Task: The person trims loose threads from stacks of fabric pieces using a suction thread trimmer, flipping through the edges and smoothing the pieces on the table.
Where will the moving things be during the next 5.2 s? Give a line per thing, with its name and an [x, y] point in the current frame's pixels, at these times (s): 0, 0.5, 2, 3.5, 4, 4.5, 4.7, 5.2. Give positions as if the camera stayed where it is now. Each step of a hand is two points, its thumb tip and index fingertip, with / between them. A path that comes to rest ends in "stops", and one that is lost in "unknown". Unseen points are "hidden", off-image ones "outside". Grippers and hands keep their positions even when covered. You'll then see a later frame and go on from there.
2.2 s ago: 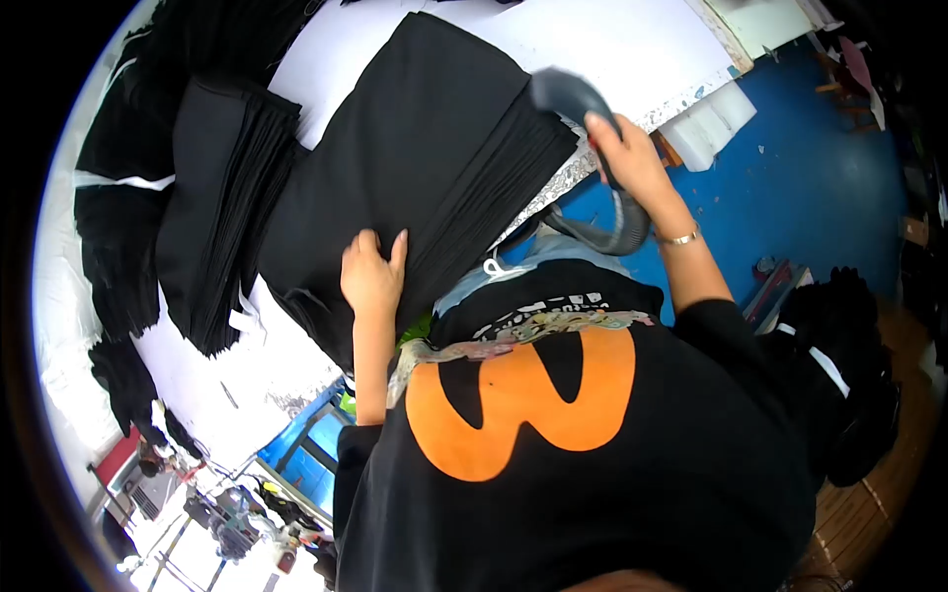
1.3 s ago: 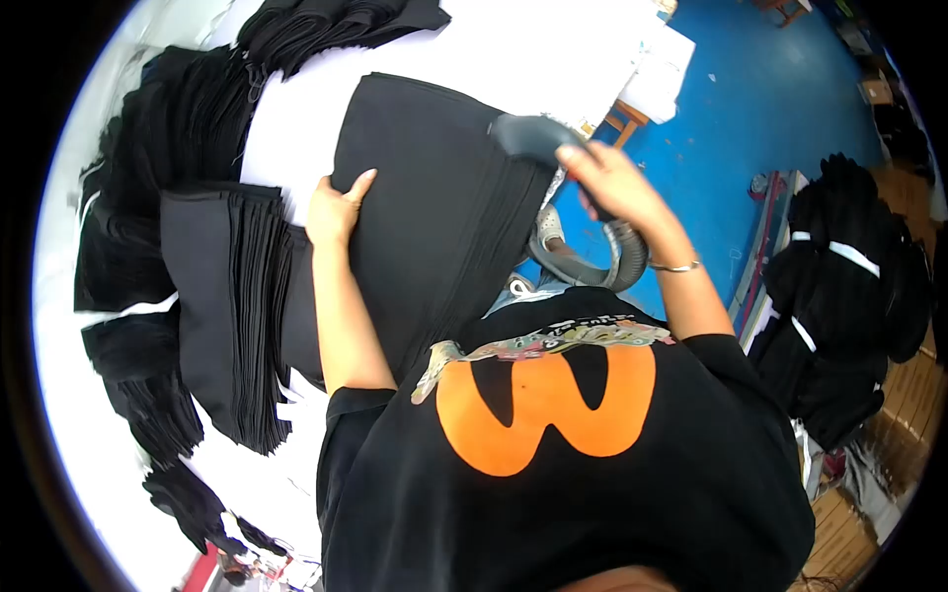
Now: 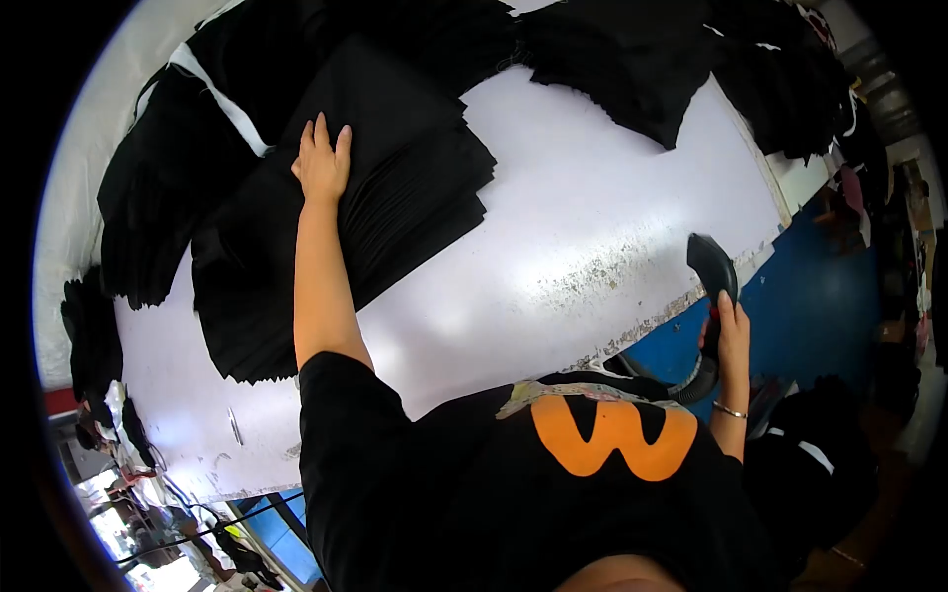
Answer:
grey suction thread trimmer with hose: [717, 281] [735, 253] [790, 241] [786, 239] [744, 206] [747, 258] [757, 255] [760, 264]
stack of black fabric pieces: [348, 200] [315, 213] stops
stack of black fabric pieces: [615, 52] [615, 52] [608, 254] [528, 270] [522, 286] [516, 279] [505, 296] [512, 318]
left hand: [346, 128]/[319, 115] [673, 96]/[663, 71] [653, 326]/[660, 301] [487, 425]/[485, 407] [457, 441]/[441, 421] [431, 392]/[396, 399] [425, 424]/[391, 431] [605, 243]/[572, 214]
right hand: [724, 290]/[712, 308] [739, 269]/[731, 285] [801, 251]/[784, 265] [797, 242]/[780, 236] [748, 225]/[742, 222] [757, 268]/[743, 286] [765, 273]/[758, 271] [765, 288]/[756, 287]

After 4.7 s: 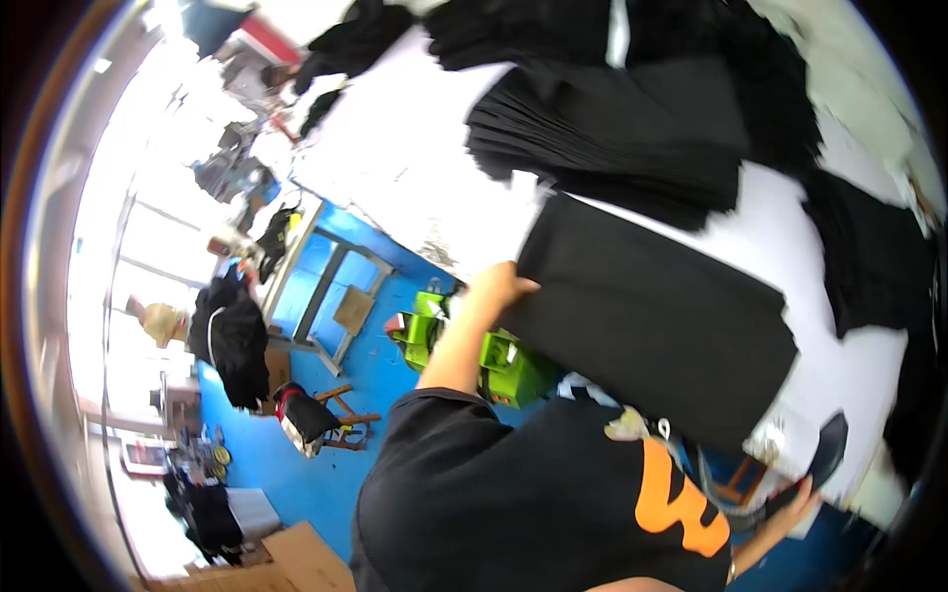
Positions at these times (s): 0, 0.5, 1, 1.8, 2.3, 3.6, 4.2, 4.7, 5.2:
grey suction thread trimmer with hose: [824, 459] [821, 463] [801, 425] [783, 407] [787, 395] [778, 417] [787, 427] [798, 404] [793, 440]
stack of black fabric pieces: [652, 318] [635, 330] [620, 321] stops
left hand: [532, 291]/[506, 272] [753, 332]/[754, 289] [747, 366]/[762, 343] [759, 382]/[768, 366] [761, 387]/[764, 372] [759, 382]/[763, 382] [759, 362]/[764, 360] [759, 371]/[761, 372] [766, 381]/[774, 366]
right hand: [815, 477]/[811, 475] [807, 482]/[800, 480] [804, 442]/[785, 453] [792, 424]/[770, 438] [799, 415]/[772, 426] [787, 436]/[764, 448] [789, 440]/[768, 453] [796, 421]/[775, 431] [799, 453]/[771, 459]

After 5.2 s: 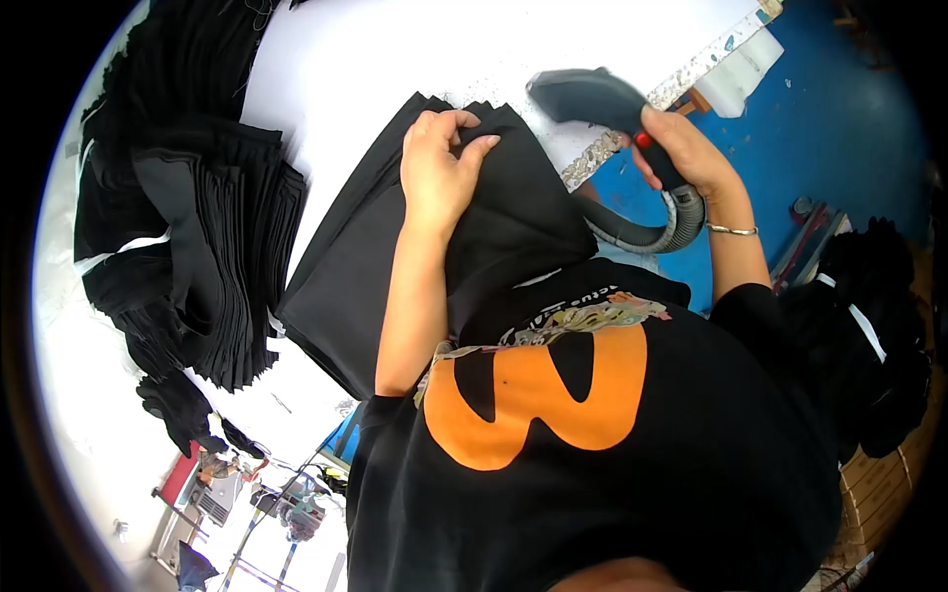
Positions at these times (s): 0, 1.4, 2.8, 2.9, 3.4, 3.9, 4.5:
grey suction thread trimmer with hose: [610, 104] [592, 109] [585, 108] [547, 107] [581, 82] [612, 117] [559, 81]
left hand: [487, 138]/[467, 123] [474, 132]/[472, 129] [472, 153]/[457, 129] [479, 138]/[465, 125] [450, 200]/[427, 227] [422, 221]/[400, 215] [466, 124]/[465, 112]
right hand: [636, 103]/[626, 148] [616, 115]/[622, 151] [610, 103]/[615, 150] [575, 102]/[583, 150] [604, 94]/[617, 132] [638, 136]/[652, 170] [582, 83]/[579, 125]

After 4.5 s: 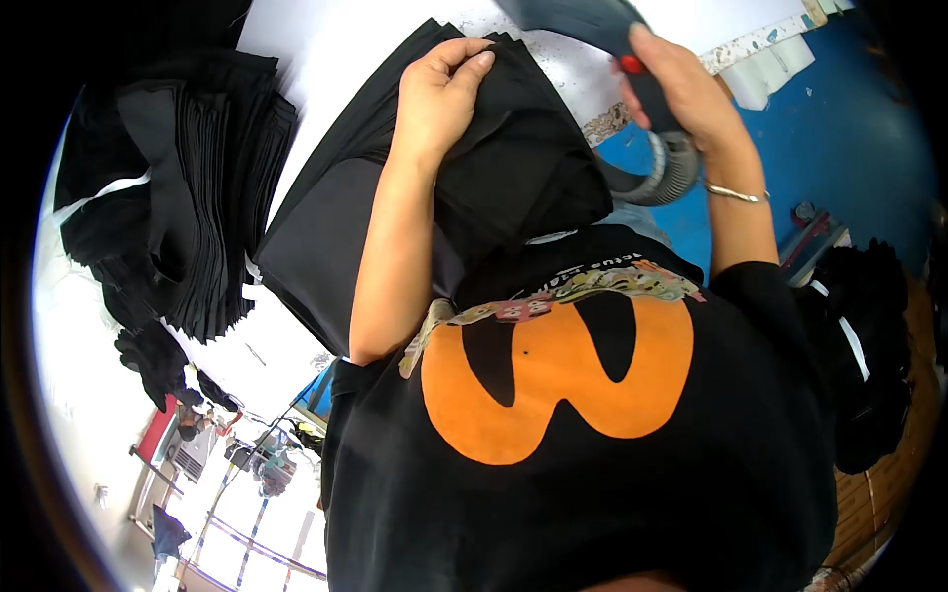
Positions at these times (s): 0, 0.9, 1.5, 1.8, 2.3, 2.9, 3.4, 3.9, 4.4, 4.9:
grey suction thread trimmer with hose: [604, 24] [573, 53] [617, 38] [596, 33] [560, 61] [594, 39] [564, 67] [562, 54] [585, 68] [572, 40]
left hand: [488, 56]/[488, 46] [512, 83]/[477, 63] [486, 71]/[467, 53] [498, 91]/[469, 72] [482, 78]/[452, 62] [429, 137]/[421, 131] [472, 99]/[443, 81] [473, 128]/[470, 132] [477, 91]/[464, 83] [476, 97]/[474, 100]
right hand: [632, 30]/[617, 74] [605, 57]/[609, 104] [643, 38]/[639, 92] [625, 33]/[619, 86] [588, 69]/[592, 114] [625, 44]/[616, 82] [592, 72]/[601, 112] [587, 65]/[600, 103] [615, 57]/[617, 109] [596, 34]/[591, 81]

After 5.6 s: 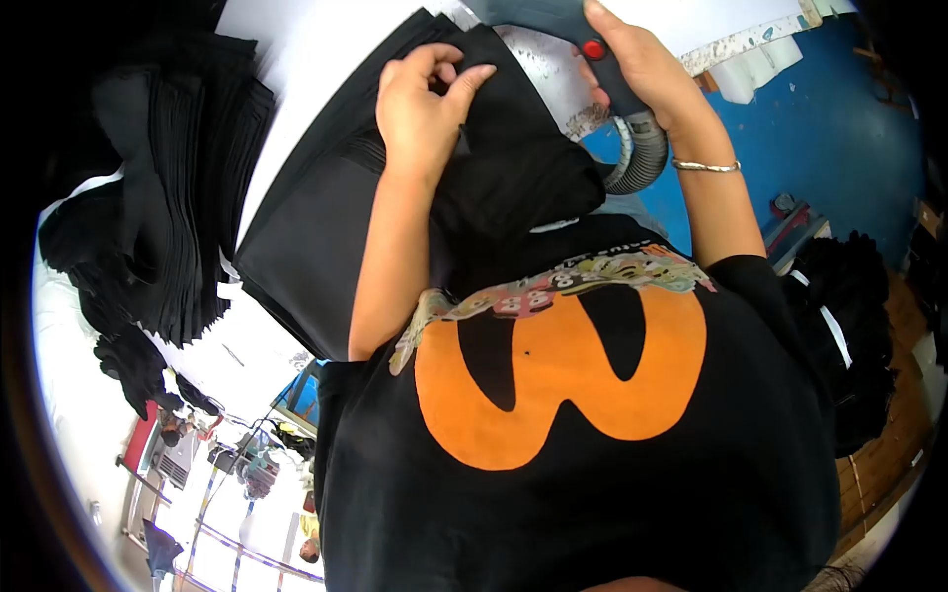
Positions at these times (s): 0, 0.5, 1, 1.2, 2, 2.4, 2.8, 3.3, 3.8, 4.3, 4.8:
grey suction thread trimmer with hose: [560, 15] [611, 23] [550, 27] [605, 25] [555, 51] [525, 34] [516, 27] [570, 82] [546, 37] [557, 40] [545, 54]
left hand: [482, 76]/[458, 61] [488, 138]/[482, 105] [459, 57]/[442, 41] [461, 65]/[447, 52] [449, 70]/[451, 57] [481, 169]/[478, 164] [442, 78]/[417, 60] [447, 96]/[439, 96] [460, 76]/[450, 63] [444, 75]/[449, 67] [460, 84]/[447, 55]
right hand: [587, 12]/[587, 67] [634, 17]/[623, 70] [582, 23]/[585, 74] [634, 21]/[623, 70] [601, 46]/[607, 96] [552, 36]/[574, 82] [541, 27]/[571, 76] [588, 69]/[609, 109] [584, 40]/[590, 84] [587, 41]/[590, 81] [573, 49]/[586, 91]

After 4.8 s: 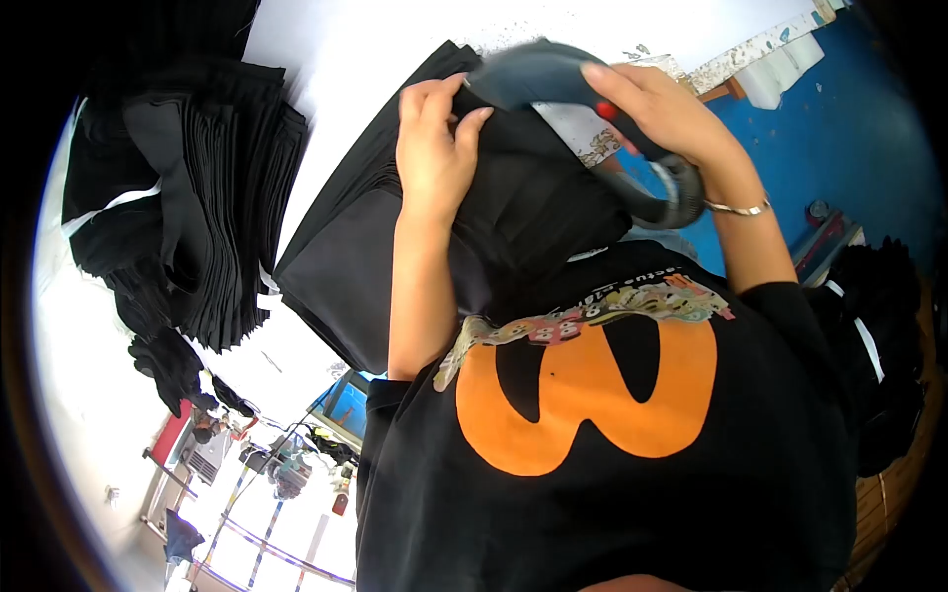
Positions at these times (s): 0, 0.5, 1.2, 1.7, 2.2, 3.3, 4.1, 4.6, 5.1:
grey suction thread trimmer with hose: [560, 77] [585, 43] [576, 57] [561, 76] [546, 58] [568, 64] [584, 97] [538, 59] [561, 82]
left hand: [482, 110]/[466, 83] [487, 98]/[476, 88] [451, 126]/[453, 128] [470, 98]/[454, 88] [466, 95]/[454, 94] [477, 105]/[452, 83] [470, 94]/[460, 89] [463, 97]/[467, 92] [465, 112]/[448, 89]
right hand: [585, 72]/[605, 112] [614, 36]/[609, 87] [602, 50]/[612, 90] [584, 74]/[611, 106] [567, 58]/[590, 92] [582, 61]/[603, 95] [603, 80]/[620, 117] [570, 65]/[587, 95] [585, 93]/[612, 122]

